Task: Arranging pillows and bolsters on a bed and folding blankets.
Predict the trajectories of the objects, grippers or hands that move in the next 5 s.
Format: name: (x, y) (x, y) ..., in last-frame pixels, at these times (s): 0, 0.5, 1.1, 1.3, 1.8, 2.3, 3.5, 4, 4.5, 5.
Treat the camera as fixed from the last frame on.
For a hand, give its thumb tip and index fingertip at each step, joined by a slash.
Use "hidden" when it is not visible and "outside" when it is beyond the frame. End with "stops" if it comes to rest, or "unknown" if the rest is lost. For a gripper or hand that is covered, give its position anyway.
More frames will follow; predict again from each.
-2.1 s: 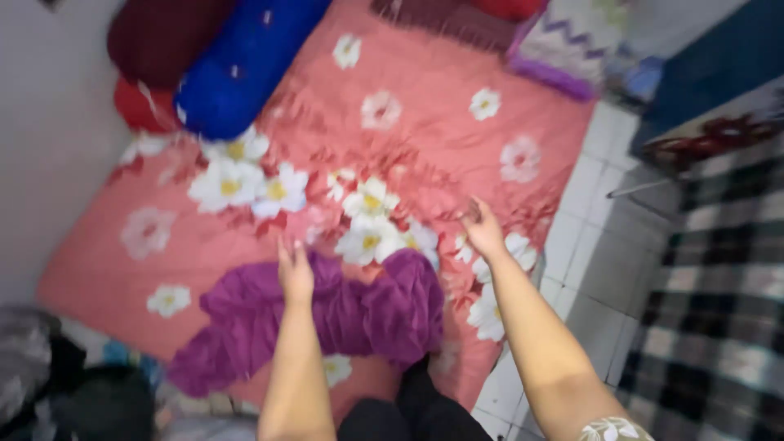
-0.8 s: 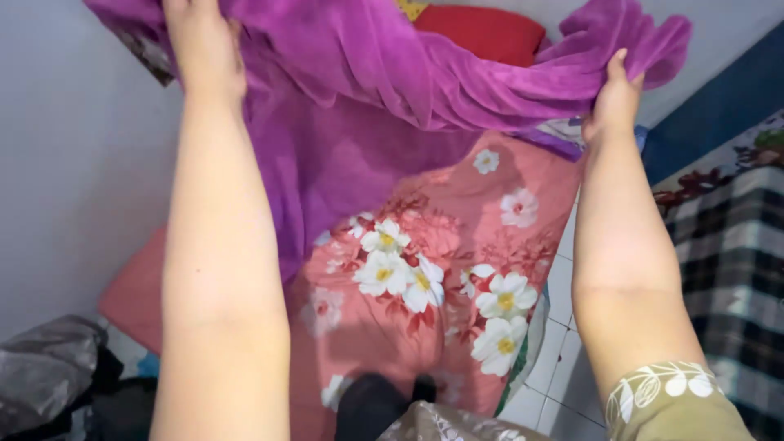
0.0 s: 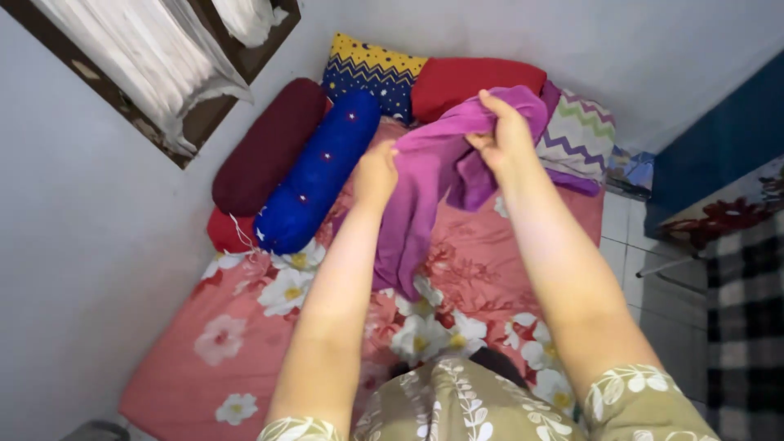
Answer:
purple fleece blanket: (423, 184) (438, 118) (452, 160) (470, 142) (481, 105) (475, 132) (476, 107) (468, 134) (472, 138) (489, 96)
left hand: (394, 152)/(396, 141) (352, 84)/(354, 83) (455, 121)/(429, 86) (438, 100)/(424, 90) (428, 57)/(423, 42) (443, 82)/(436, 78) (404, 103)/(402, 92) (426, 97)/(426, 99) (442, 97)/(415, 83) (458, 56)/(445, 36)
right hand: (484, 92)/(484, 95) (501, 61)/(502, 64) (458, 76)/(457, 72) (451, 88)/(448, 64) (492, 65)/(494, 65) (453, 94)/(443, 84) (499, 42)/(493, 35) (485, 73)/(473, 69) (472, 83)/(467, 78) (467, 63)/(459, 32)

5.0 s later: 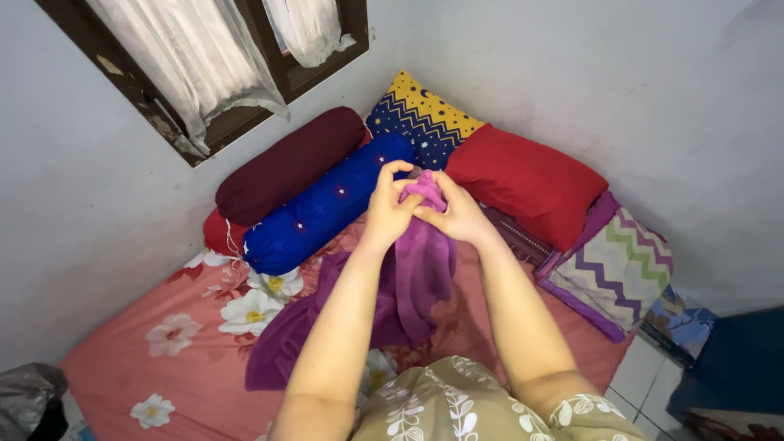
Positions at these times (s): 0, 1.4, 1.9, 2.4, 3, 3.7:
purple fleece blanket: (402, 284) (489, 237) (440, 237) (418, 226) (449, 203) (468, 211)
left hand: (420, 194)/(410, 168) (454, 265)/(443, 254) (455, 156)/(448, 148) (389, 189)/(386, 183) (407, 190)/(380, 162) (401, 206)/(381, 199)

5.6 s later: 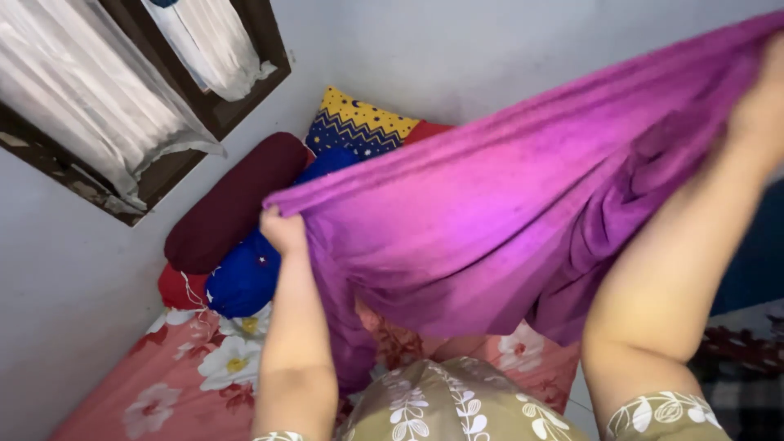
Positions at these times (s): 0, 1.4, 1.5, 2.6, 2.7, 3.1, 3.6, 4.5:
purple fleece blanket: (478, 227) (433, 232) (435, 226) (435, 228) (420, 250) (397, 270) (397, 251) (424, 224)
left hand: (289, 199)/(278, 192) (328, 213)/(323, 207) (317, 216)/(313, 211) (295, 200)/(291, 190) (356, 190)/(358, 178) (368, 245)/(370, 229) (334, 274)/(326, 271) (390, 277)/(374, 255)
right hand: (749, 51)/(748, 47) (519, 126)/(526, 116) (525, 117)/(536, 107) (514, 98)/(541, 47) (429, 182)/(437, 131) (414, 185)/(424, 186) (418, 157)/(428, 157) (444, 84)/(458, 91)

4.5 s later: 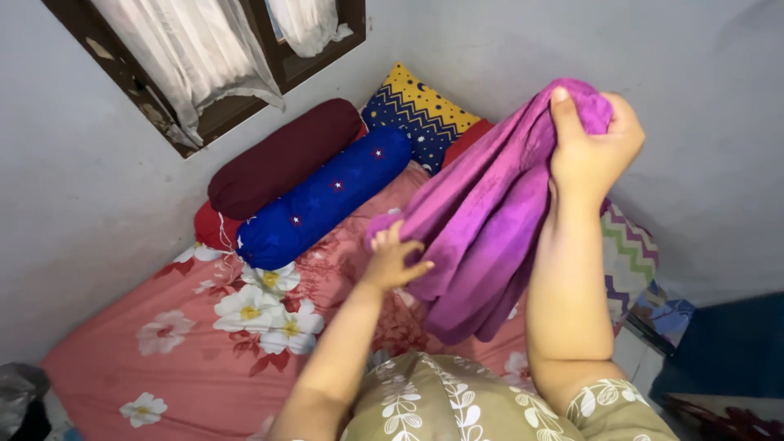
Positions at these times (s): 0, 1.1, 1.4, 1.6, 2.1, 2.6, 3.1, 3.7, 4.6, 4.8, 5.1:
purple fleece blanket: (484, 227) (420, 277) (410, 283) (409, 288) (403, 290) (344, 268) (314, 233) (308, 273) (366, 327) (388, 229) (401, 231)
left hand: (427, 269)/(415, 243) (362, 240)/(359, 242) (407, 225)/(397, 208) (408, 244)/(387, 207) (370, 245)/(394, 205) (286, 193)/(246, 165) (105, 68)/outside outside (161, 232)/(123, 214) (165, 227)/(133, 232) (367, 222)/(345, 217)
right hand: (561, 91)/(572, 102) (471, 230)/(479, 229) (423, 215)/(430, 205) (400, 229)/(410, 214) (416, 238)/(406, 221) (408, 322)/(404, 309) (444, 316)/(447, 306) (552, 299)/(557, 300) (601, 197)/(595, 191) (624, 182)/(617, 168) (455, 219)/(440, 214)

